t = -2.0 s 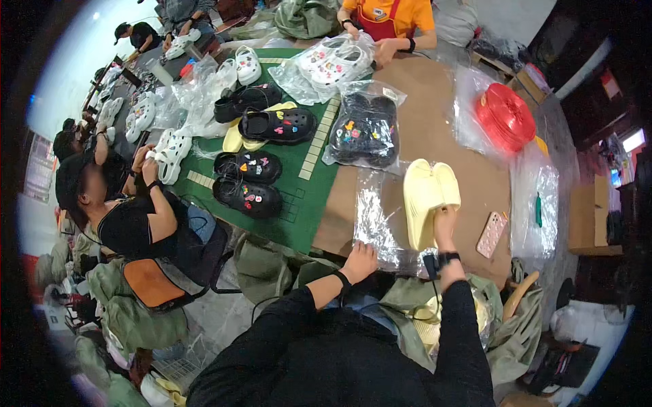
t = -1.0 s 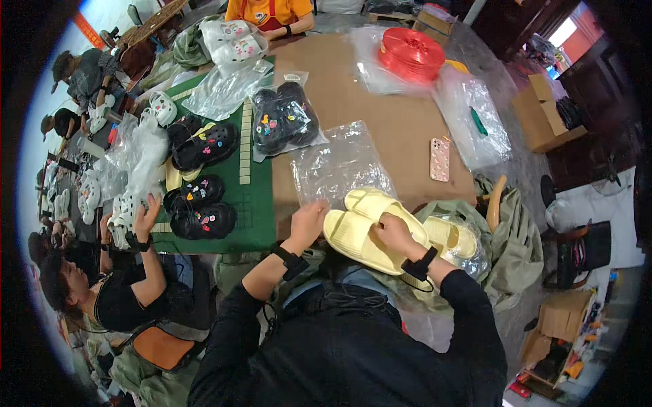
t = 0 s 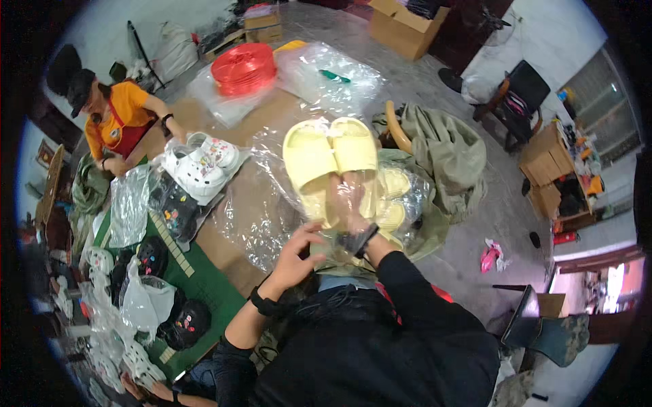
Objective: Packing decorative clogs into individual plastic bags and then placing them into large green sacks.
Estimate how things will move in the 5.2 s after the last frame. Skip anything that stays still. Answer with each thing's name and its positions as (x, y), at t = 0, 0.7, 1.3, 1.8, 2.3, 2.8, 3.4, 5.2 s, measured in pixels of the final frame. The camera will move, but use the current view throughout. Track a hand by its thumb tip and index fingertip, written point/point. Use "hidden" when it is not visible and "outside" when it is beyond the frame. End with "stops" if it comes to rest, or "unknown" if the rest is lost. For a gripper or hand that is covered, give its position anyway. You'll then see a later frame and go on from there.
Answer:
pair of yellow slides: (331, 165) (411, 209) (374, 211) (383, 193) stops
clear plastic bag: (318, 173) (400, 197) (370, 204) (373, 189) (373, 189) (373, 189) (373, 189) hidden
frosted white plastic bag: (148, 300) (148, 300) (148, 300) (148, 300) (148, 300) (157, 307) (157, 237) (174, 212)
large green sack: (397, 209) (369, 228) (351, 220) (338, 229) (301, 217) stops
left hand: (323, 255)/(322, 245) (307, 247)/(309, 247) (307, 246)/(307, 241) (303, 237)/(305, 240) (244, 268)/(248, 266) (205, 311)/(194, 313) (183, 287)/(180, 277) (168, 249)/(170, 246)
right hand: (339, 179)/(342, 178) (415, 217)/(419, 210) (385, 214)/(383, 209) (402, 143)/(402, 143) (214, 256)/(205, 251) (147, 272)/(147, 268) (160, 169)/(161, 181) (147, 162)/(148, 161)

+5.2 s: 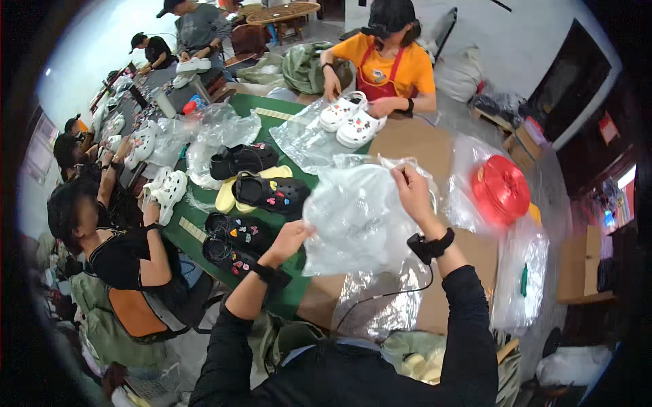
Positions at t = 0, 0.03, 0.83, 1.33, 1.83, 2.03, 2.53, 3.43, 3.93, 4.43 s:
frosted white plastic bag: (357, 219) (351, 215) (304, 146) (320, 140) (303, 145) stops
bagged pair of white clogs: (411, 215) (411, 215) (411, 215) (411, 215) (404, 219) (413, 211) (405, 216) (263, 359) (261, 336) (252, 341)
large green sack: (285, 341) (285, 341) (285, 341) (285, 341) (285, 341) (255, 331) (247, 344) (212, 359) (206, 368) (220, 364)
left hand: (316, 230)/(319, 228) (307, 223)/(312, 222) (248, 221)/(246, 208) (284, 329)/(279, 320) (276, 352)/(256, 335) (287, 352)/(276, 348) (252, 349)/(256, 350) (221, 379)/(233, 370) (209, 381)/(217, 368) (206, 401)/(210, 387)
right hand: (400, 175)/(400, 172) (398, 171)/(400, 167) (327, 131)/(341, 115) (361, 149)/(368, 137) (420, 194)/(425, 203) (430, 194)/(432, 198) (463, 201)/(460, 198) (243, 335)/(248, 336) (280, 350)/(263, 343) (275, 349)/(267, 341)

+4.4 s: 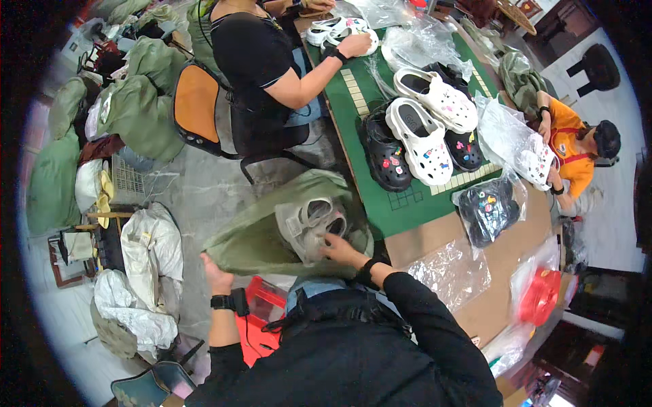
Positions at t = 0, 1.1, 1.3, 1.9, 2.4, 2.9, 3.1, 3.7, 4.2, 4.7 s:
bagged pair of black clogs: (489, 209) (489, 209) (489, 209) (490, 209) (487, 214) (498, 231) (450, 235) (314, 223) (298, 235) (293, 236)
large green sack: (285, 232) (326, 205) (393, 216) (497, 250) (515, 315) (407, 359) (327, 365) (257, 369) (278, 321) (322, 316)
left hand: (204, 248)/(222, 236) (192, 242)/(207, 235) (212, 223)/(229, 217) (224, 229)/(239, 225) (233, 234)/(246, 230) (234, 229)/(250, 225) (231, 231)/(249, 226) (225, 231)/(243, 224) (239, 235)/(256, 235) (240, 238)/(256, 238)
right hand: (324, 249)/(322, 236) (387, 240)/(388, 238) (416, 233)/(417, 233) (496, 213)/(507, 214) (499, 217)/(501, 219) (514, 240)/(512, 248) (486, 233)/(483, 244) (317, 256)/(310, 252) (291, 261)/(282, 258) (286, 259)/(278, 252)

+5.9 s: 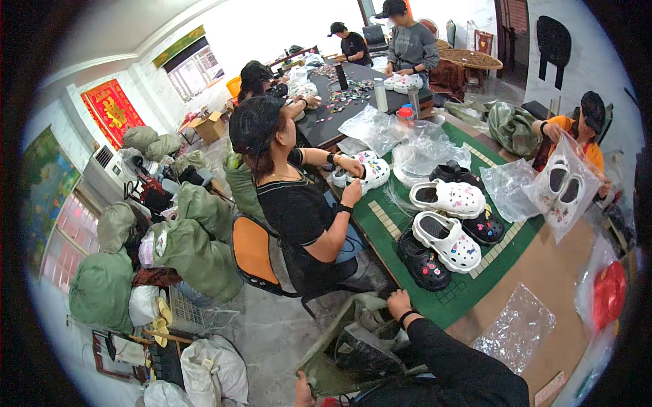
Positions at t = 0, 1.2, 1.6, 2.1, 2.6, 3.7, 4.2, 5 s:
clear plastic bag: (514, 331) (514, 331) (514, 331) (514, 331) (514, 331) (511, 313) (510, 306) (518, 333)
large green sack: (351, 344) (362, 338) (359, 342) (380, 328) (389, 322) (375, 326) (383, 325) (383, 325)
left hand: (302, 374)/(314, 375) (300, 359)/(305, 361) (294, 362)/(303, 367) (315, 361)/(316, 368) (358, 346)/(357, 347) (365, 352)/(360, 346) (357, 367)/(359, 359) (349, 371)/(350, 368)
right hand: (390, 302)/(389, 297) (406, 341)/(411, 323) (412, 354)/(416, 343) (452, 307)/(452, 316) (439, 323)/(440, 328) (475, 325)/(487, 313) (474, 335)/(480, 325) (468, 342)/(480, 328)

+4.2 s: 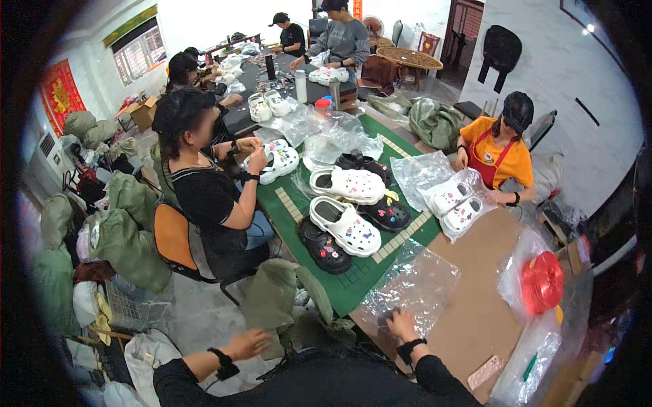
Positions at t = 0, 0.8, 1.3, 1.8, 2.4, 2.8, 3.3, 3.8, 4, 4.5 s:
clear plastic bag: (410, 291) (397, 311) stops
left hand: (269, 346)/(271, 338) (266, 352)/(268, 349) (293, 338)/(291, 320) (291, 348)/(291, 340) (296, 348)/(294, 342) (290, 345)/(289, 343) (294, 352)/(295, 352) (295, 352)/(295, 349) (295, 348)/(295, 345) (302, 354)/(301, 347)
right hand: (388, 320)/(395, 310) (384, 327)/(396, 314) (382, 327)/(395, 311) (360, 286)/(375, 254) (390, 259)/(408, 227) (499, 276)/(489, 273) (478, 274)/(470, 272) (452, 256)/(459, 250) (373, 259)/(376, 239) (362, 228)/(363, 213)

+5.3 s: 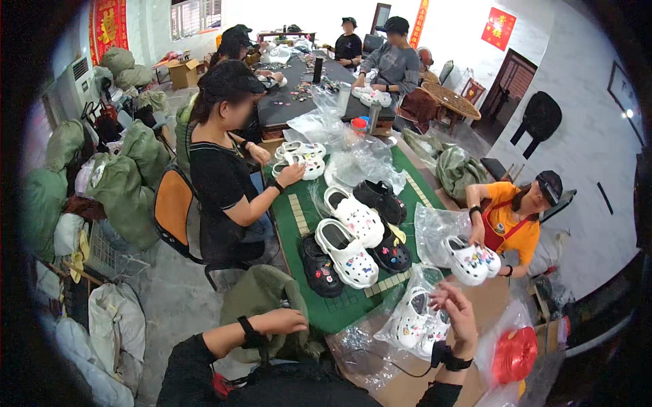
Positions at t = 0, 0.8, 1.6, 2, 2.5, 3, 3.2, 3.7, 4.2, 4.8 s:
left hand: (304, 328)/(305, 325) outside outside outside outside outside outside (334, 321)/(338, 309) (324, 352)/(327, 347) (318, 358)/(318, 357)
right hand: (448, 300)/(444, 284) (489, 274)/(486, 273) (488, 281)/(501, 287) (490, 282)/(503, 284) (390, 324)/(390, 317) (371, 315)/(370, 309) (372, 316)/(372, 309) (365, 284)/(371, 274) (345, 235)/(335, 210) (339, 228)/(339, 227)

